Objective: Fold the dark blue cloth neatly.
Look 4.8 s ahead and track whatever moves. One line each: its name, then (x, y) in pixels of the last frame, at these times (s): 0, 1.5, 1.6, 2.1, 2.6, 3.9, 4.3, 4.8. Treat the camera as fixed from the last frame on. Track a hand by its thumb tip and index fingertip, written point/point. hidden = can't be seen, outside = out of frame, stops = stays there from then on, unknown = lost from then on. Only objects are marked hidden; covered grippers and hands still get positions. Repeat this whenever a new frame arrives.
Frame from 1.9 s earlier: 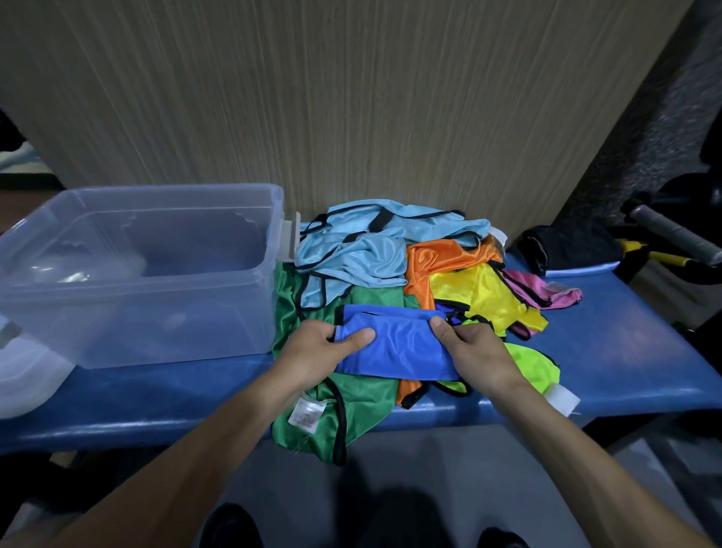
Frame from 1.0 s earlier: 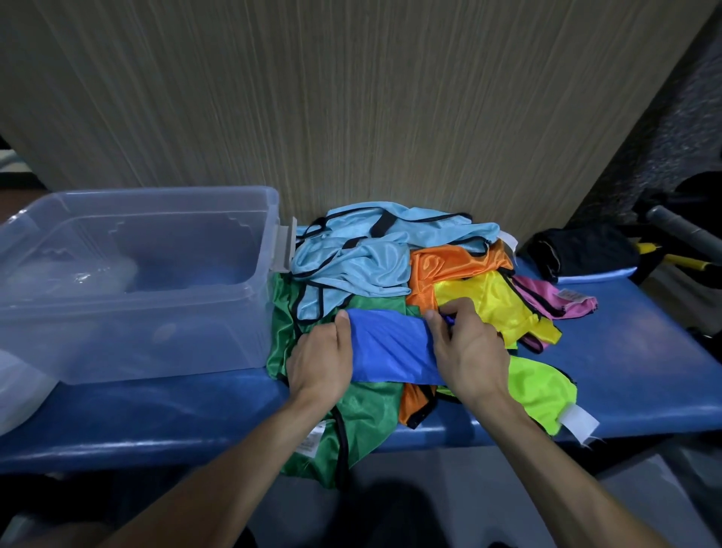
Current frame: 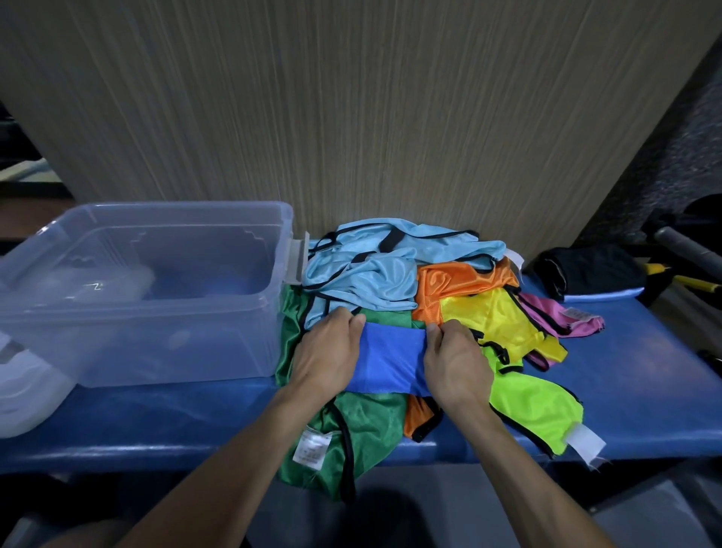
dark blue cloth: (391, 359) (388, 358) (390, 357) (390, 357) (401, 353) (402, 364) (439, 351) (588, 316)
left hand: (359, 312)/(347, 337) (345, 342)/(351, 358) (345, 331)/(346, 354) (346, 321)/(337, 336) (365, 334)/(366, 324) (358, 356)/(394, 313) (418, 323)/(421, 345) (579, 284)/(551, 297)
right hand: (436, 322)/(440, 343) (433, 330)/(443, 343) (436, 327)/(444, 342) (430, 324)/(450, 343) (427, 314)/(445, 331) (407, 349)/(436, 307) (468, 313)/(476, 298) (633, 283)/(616, 293)

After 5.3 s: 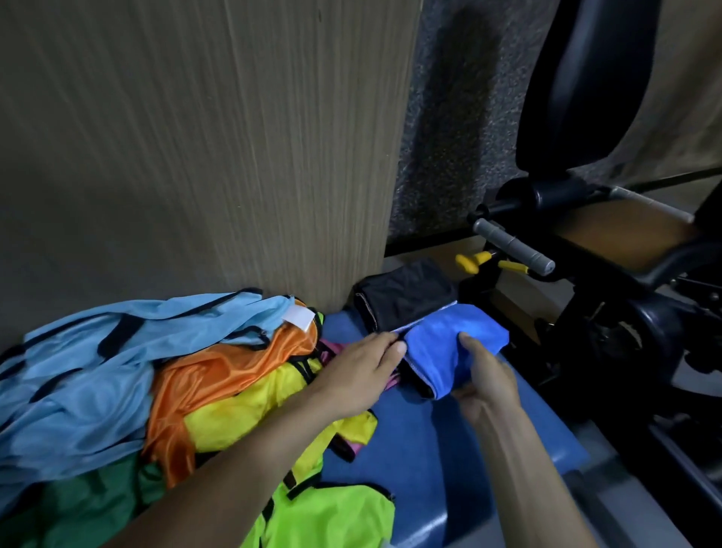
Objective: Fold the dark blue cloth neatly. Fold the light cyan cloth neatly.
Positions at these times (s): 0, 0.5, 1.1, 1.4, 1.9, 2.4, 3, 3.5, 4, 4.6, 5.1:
dark blue cloth: (447, 345) (432, 335) (426, 336) (422, 334) (428, 369) stops
light cyan cloth with black trim: (96, 373) (96, 373) (96, 373) (96, 373) (96, 373) (57, 429) outside outside (192, 543) outside outside
left hand: (402, 347)/(404, 358) (403, 332)/(407, 326) (424, 368)/(422, 343) (423, 370)/(421, 334) (124, 456)/(134, 447) outside (70, 525)/(44, 447) outside outside outside outside
right hand: (455, 337)/(457, 337) (436, 337)/(440, 331) (443, 336)/(443, 308) (440, 334)/(453, 303) (237, 450)/(237, 429) outside/(70, 457) outside outside/(142, 481) (260, 369)/(234, 375) (166, 439)/(165, 410) outside

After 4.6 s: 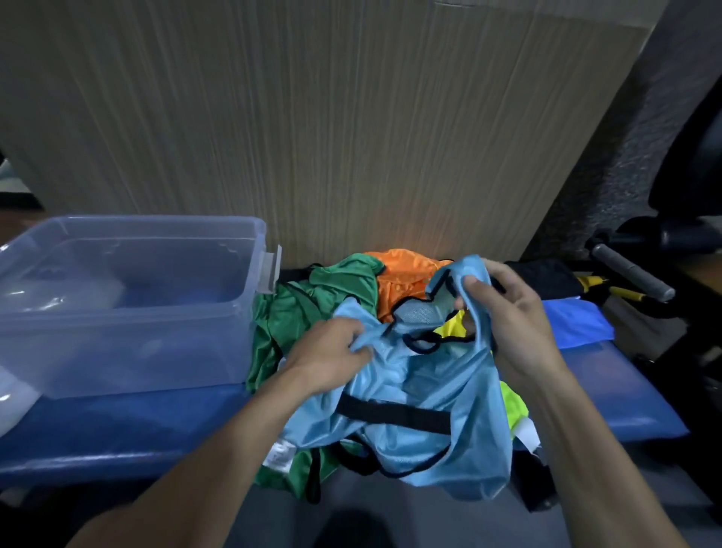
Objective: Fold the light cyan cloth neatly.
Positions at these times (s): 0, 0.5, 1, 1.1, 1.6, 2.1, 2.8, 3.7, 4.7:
light cyan cloth with black trim: (417, 390) (385, 391) (437, 278) (436, 287) (404, 370) (404, 372) (402, 386) (314, 376) (376, 372)
left hand: (376, 346)/(356, 354) (367, 303)/(379, 264) (340, 305)/(339, 313) (322, 293)/(329, 289) (319, 330)/(332, 334) (328, 375)/(313, 366) (345, 331)/(333, 337) unknown
right hand: (468, 278)/(462, 268) (390, 313)/(390, 288) (501, 82)/(504, 73) (506, 95)/(509, 82) (441, 272)/(457, 276) (402, 301)/(402, 299) (359, 311)/(361, 311) outside (430, 45)/(406, 30)

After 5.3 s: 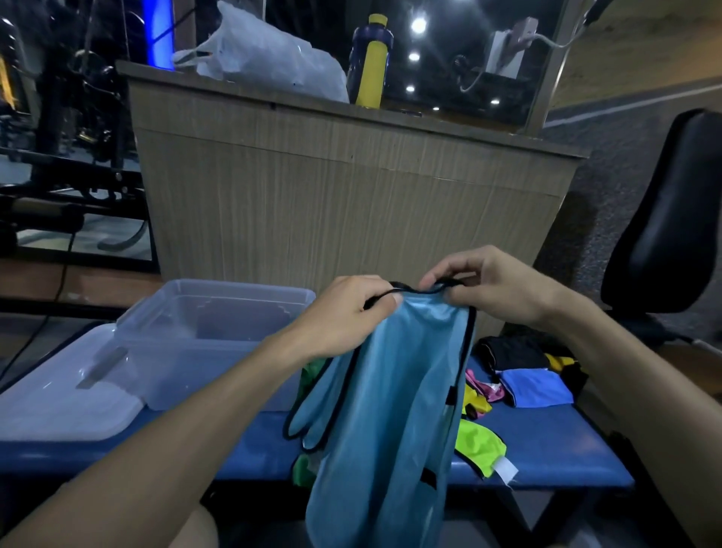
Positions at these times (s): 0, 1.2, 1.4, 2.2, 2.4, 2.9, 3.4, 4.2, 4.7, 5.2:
light cyan cloth with black trim: (395, 412) (394, 382) (373, 382) (410, 391) (421, 394) (410, 400) (400, 401) (393, 428) (374, 451) (392, 416)
left hand: (396, 295)/(379, 319) (298, 279)/(296, 281) (290, 246)/(294, 265) (306, 297)/(304, 300) (295, 304)/(289, 311) (300, 298)/(301, 289) (312, 299)/(312, 285) (361, 328)/(368, 319) (398, 333)/(394, 320) (338, 294)/(356, 294)
right hand: (446, 296)/(424, 293) (527, 270)/(519, 270) (550, 302)/(546, 317) (535, 286)/(534, 294) (542, 276)/(540, 283) (532, 297)/(561, 318) (536, 317)/(529, 306) (465, 343)/(470, 339) (401, 324)/(407, 317) (422, 321)/(430, 311)

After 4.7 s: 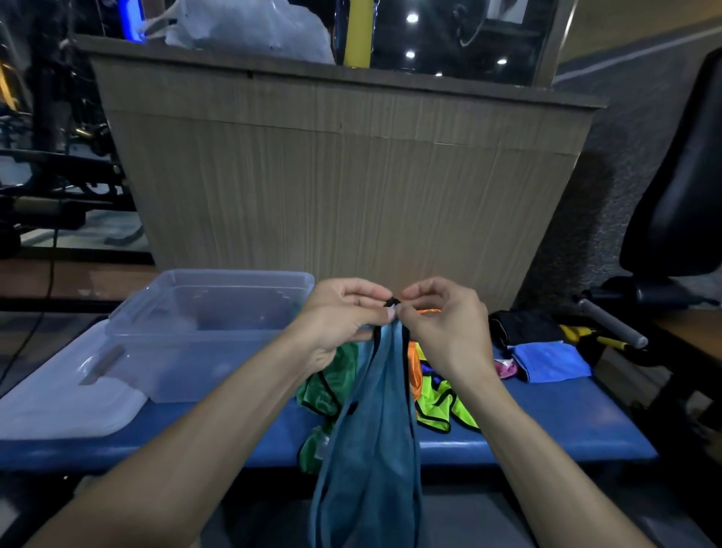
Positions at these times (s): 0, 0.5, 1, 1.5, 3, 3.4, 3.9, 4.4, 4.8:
light cyan cloth with black trim: (375, 441) (390, 405) (435, 404) (411, 401) (403, 388) (397, 401) (386, 380) (525, 432) (512, 319)
left hand: (395, 315)/(391, 301) (326, 276)/(346, 275) (376, 312)/(378, 296) (412, 348)/(390, 294) (349, 279)/(369, 249) (348, 250)/(336, 263) (389, 237)/(367, 246) (516, 323)/(526, 325) (402, 262)/(410, 264)
right hand: (399, 305)/(404, 297) (419, 300)/(427, 289) (458, 252)/(459, 236) (446, 252)/(452, 240) (470, 268)/(486, 253) (464, 271)/(469, 251) (482, 291)/(478, 275) (619, 369)/(608, 359) (458, 223)/(453, 224)

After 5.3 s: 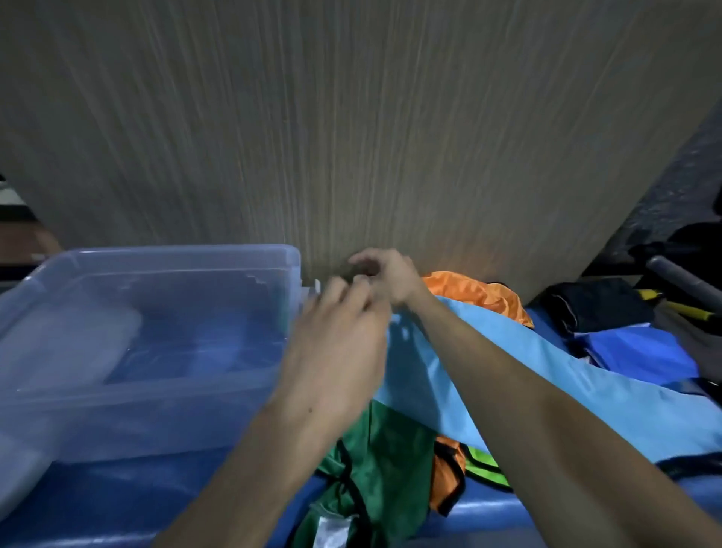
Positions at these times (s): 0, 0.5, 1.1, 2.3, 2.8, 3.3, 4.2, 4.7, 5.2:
light cyan cloth with black trim: (525, 367) (508, 387) (477, 376) (473, 380) (476, 381) (480, 381) (484, 382) (494, 380) (497, 383)
left hand: (368, 327)/(378, 320) (502, 403)/(493, 379) (551, 435)/(546, 408) outside (718, 408)/(710, 418) (720, 398)/(718, 411) outside outside/(707, 403) outside
right hand: (360, 282)/(351, 270) (672, 381)/(668, 378) outside outside outside outside outside outside outside

